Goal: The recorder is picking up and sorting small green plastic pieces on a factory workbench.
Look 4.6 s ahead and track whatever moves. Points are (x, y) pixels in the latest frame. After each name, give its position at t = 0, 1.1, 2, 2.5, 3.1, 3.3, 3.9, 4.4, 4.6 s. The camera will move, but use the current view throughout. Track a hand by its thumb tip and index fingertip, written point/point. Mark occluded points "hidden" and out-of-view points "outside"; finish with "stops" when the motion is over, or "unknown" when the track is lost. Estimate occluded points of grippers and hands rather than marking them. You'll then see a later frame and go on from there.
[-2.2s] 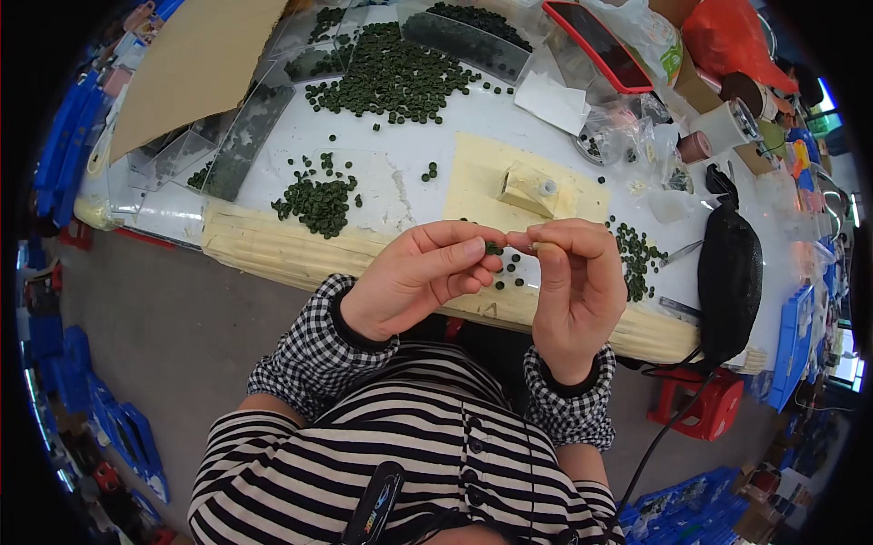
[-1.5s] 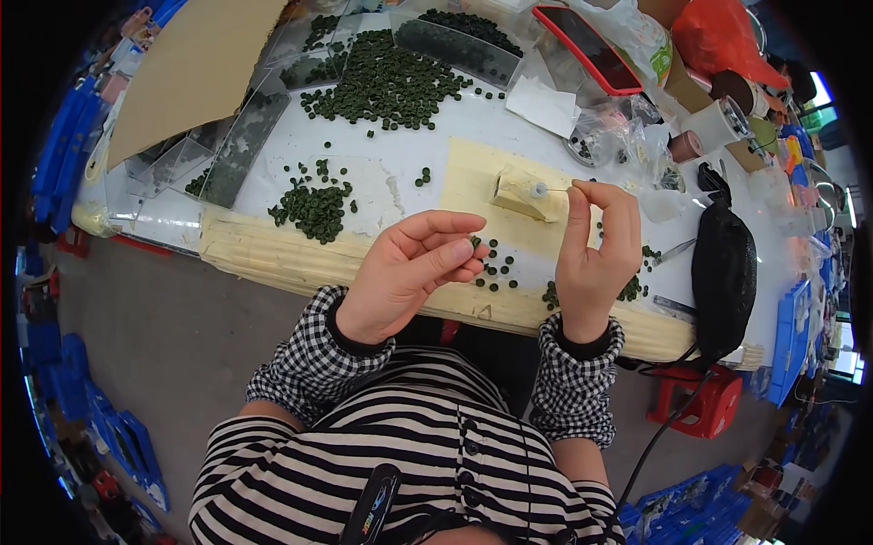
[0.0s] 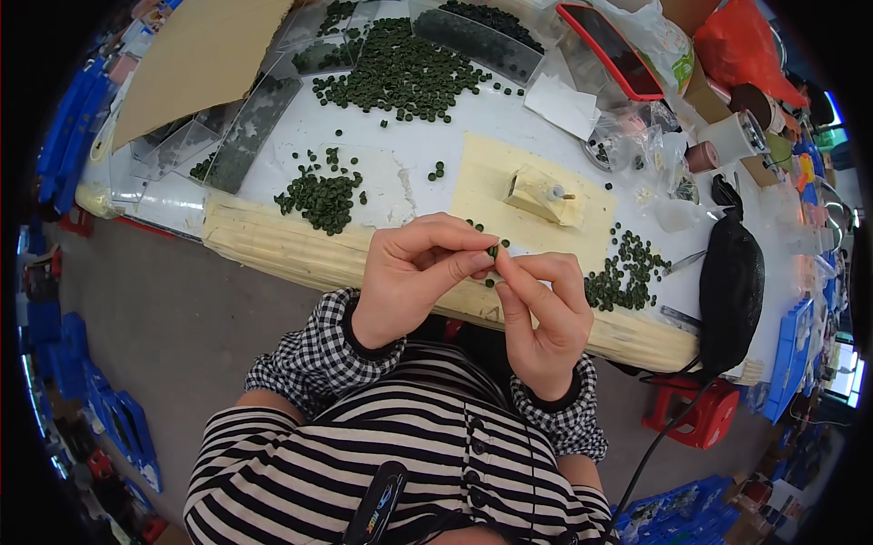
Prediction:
thin needle applicator with wooden handle: (567, 196) (567, 196) (567, 196) (569, 194) (529, 254) (527, 255) (560, 232) (568, 197) (568, 197)
small green plastic piece: (492, 251) (494, 251) (425, 185) stops
small green plastic piece: hidden hidden (449, 236) (466, 225) (487, 258) (488, 262) (488, 258) (479, 240) (485, 243)
left hand: (478, 260)/(493, 244) (476, 261)/(488, 238) (443, 241)/(444, 230) (442, 222)/(470, 210) (465, 243)/(494, 254) (467, 246)/(494, 256) (469, 247)/(494, 251) (463, 245)/(480, 223) (472, 253)/(483, 222)
right hand: (494, 284)/(499, 251) (497, 284)/(501, 252) (585, 233)/(596, 205) (578, 204)/(587, 190) (545, 247)/(542, 236) (540, 248)/(540, 239) (587, 227)/(583, 223) (577, 203)/(589, 184) (523, 264)/(527, 239)

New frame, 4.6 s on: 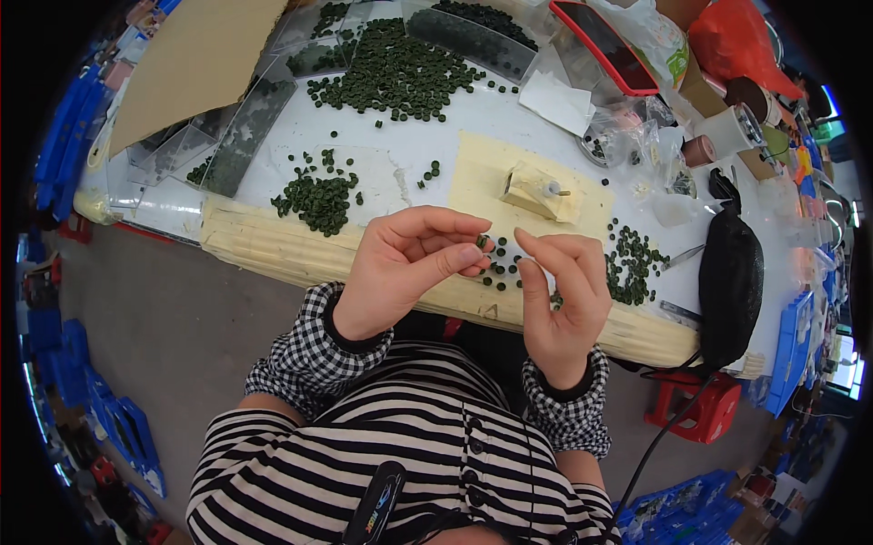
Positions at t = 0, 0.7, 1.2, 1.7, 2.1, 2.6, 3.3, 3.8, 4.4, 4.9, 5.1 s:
thin needle applicator with wooden handle: (563, 192) (563, 192) (563, 192) (563, 192) (563, 192) (563, 192) (563, 192) (563, 192) (563, 191) (530, 253) (521, 252)
small green plastic piece: (482, 241) (493, 253) (488, 259) (492, 261) (490, 260) (492, 261) (478, 239) (419, 161) stops
small green plastic piece: hidden hidden hidden hidden hidden hidden hidden (445, 254) (456, 229) (478, 249) (480, 254)
left hand: (468, 251)/(479, 220) (473, 261)/(488, 240) (470, 266)/(488, 250) (474, 267)/(489, 249) (472, 266)/(491, 250) (474, 268)/(491, 250) (461, 247)/(474, 228) (432, 235)/(440, 215) (441, 231)/(459, 217) (453, 239)/(488, 237) (460, 241)/(492, 240)
right hand: (520, 261)/(524, 235) (496, 281)/(501, 248) (493, 288)/(493, 256) (497, 288)/(496, 256) (493, 291)/(491, 259) (495, 291)/(496, 258) (512, 281)/(517, 246) (558, 265)/(567, 236) (567, 199)/(575, 188) (549, 244)/(555, 232) (542, 245)/(534, 234)

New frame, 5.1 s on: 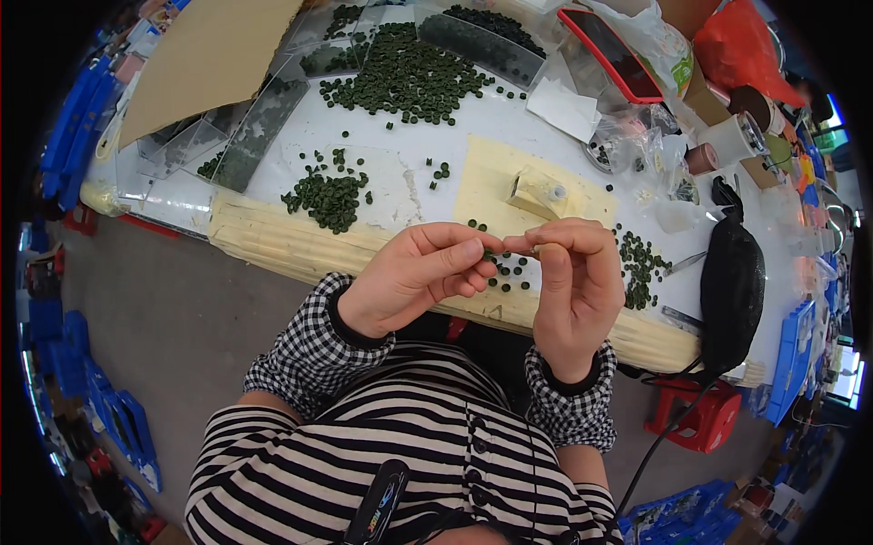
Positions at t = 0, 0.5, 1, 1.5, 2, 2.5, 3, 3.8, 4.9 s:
thin needle applicator with wooden handle: (528, 251) (522, 251) (579, 189) (572, 192) stops
left hand: (468, 241)/(499, 241) (467, 241)/(498, 242) (466, 248)/(488, 230) (471, 254)/(477, 232) (476, 268)/(489, 249) (476, 271)/(488, 256) (482, 273)/(497, 252) stops
right hand: (548, 246)/(540, 236) (534, 244)/(534, 236) (593, 190)/(599, 191) (532, 258)/(536, 231) (495, 288)/(499, 253) (495, 292)/(495, 260) stops

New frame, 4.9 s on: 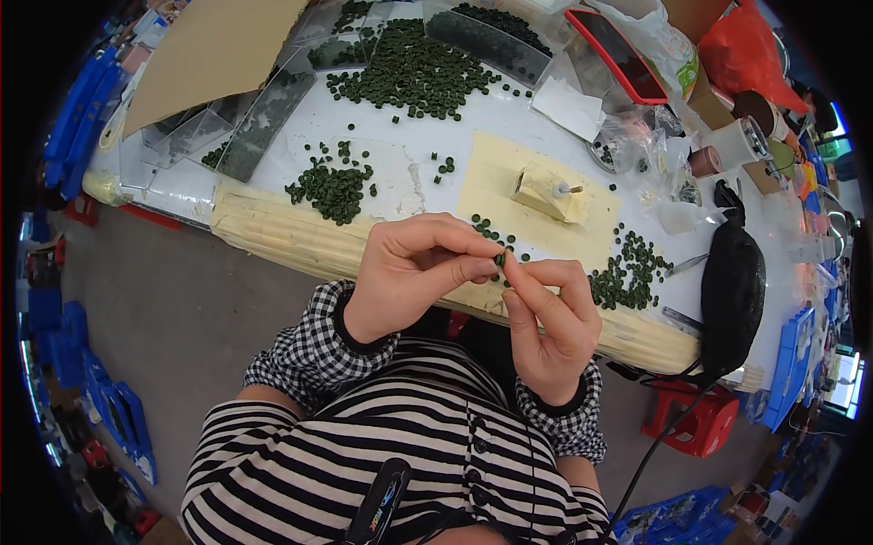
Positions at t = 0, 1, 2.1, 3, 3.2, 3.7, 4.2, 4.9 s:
small green plastic piece: (436, 180) (436, 180) (457, 220) (458, 233) (464, 227) (495, 244) (493, 246) (505, 261)
small green plastic piece: (499, 259) (442, 204) stops
left hand: (482, 268)/(499, 250) (427, 208)/(433, 193) (448, 228)/(448, 214) (452, 241)/(449, 224) (461, 242)/(456, 224) (477, 259)/(483, 239) (476, 260)/(483, 237) (474, 268)/(498, 252)

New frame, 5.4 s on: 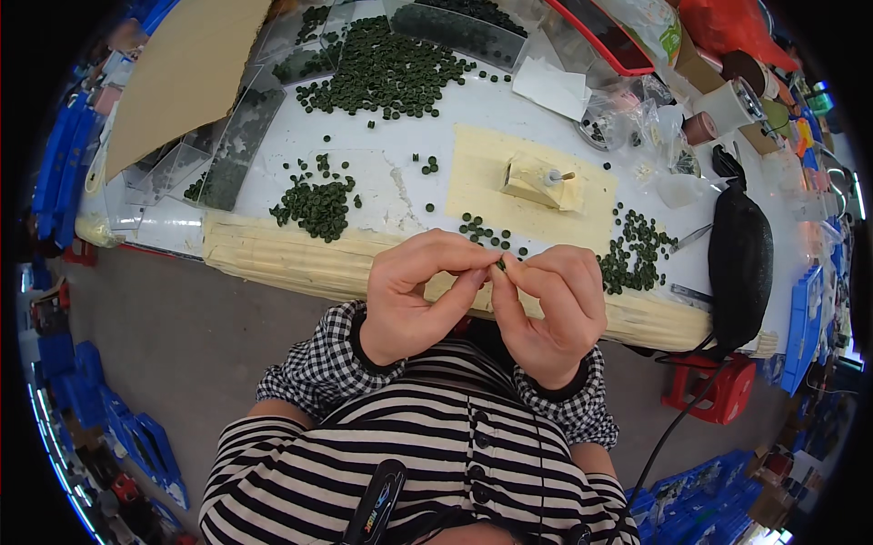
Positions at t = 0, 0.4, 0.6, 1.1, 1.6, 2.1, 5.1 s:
small green plastic piece: (499, 264) (501, 256) (503, 252) (501, 254) (499, 248) (493, 253) (427, 183)
left hand: (471, 274)/(494, 257) (472, 272)/(493, 249) (475, 271)/(494, 241) (475, 271)/(495, 244) (474, 270)/(493, 236) (479, 270)/(487, 240) unknown
right hand: (502, 268)/(511, 260) (500, 261)/(512, 254) (499, 259)/(515, 249) (495, 264)/(517, 246) (499, 261)/(512, 237) (500, 265)/(504, 241) (619, 293)/(627, 270)

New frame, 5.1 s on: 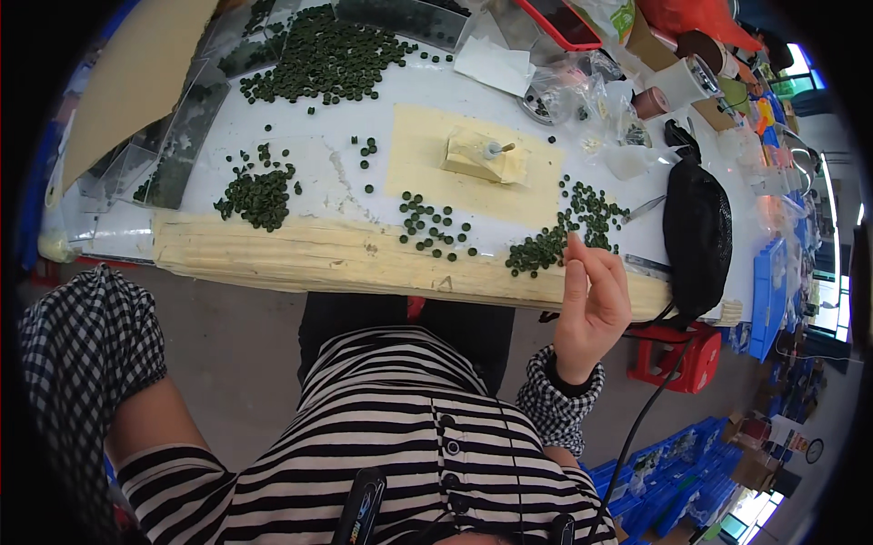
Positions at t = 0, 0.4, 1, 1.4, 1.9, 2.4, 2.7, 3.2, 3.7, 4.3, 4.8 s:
right hand: (573, 260)/(579, 236) (612, 259)/(620, 236) (481, 350)/(481, 336) (474, 287)/(500, 262) (451, 259)/(460, 236) unknown

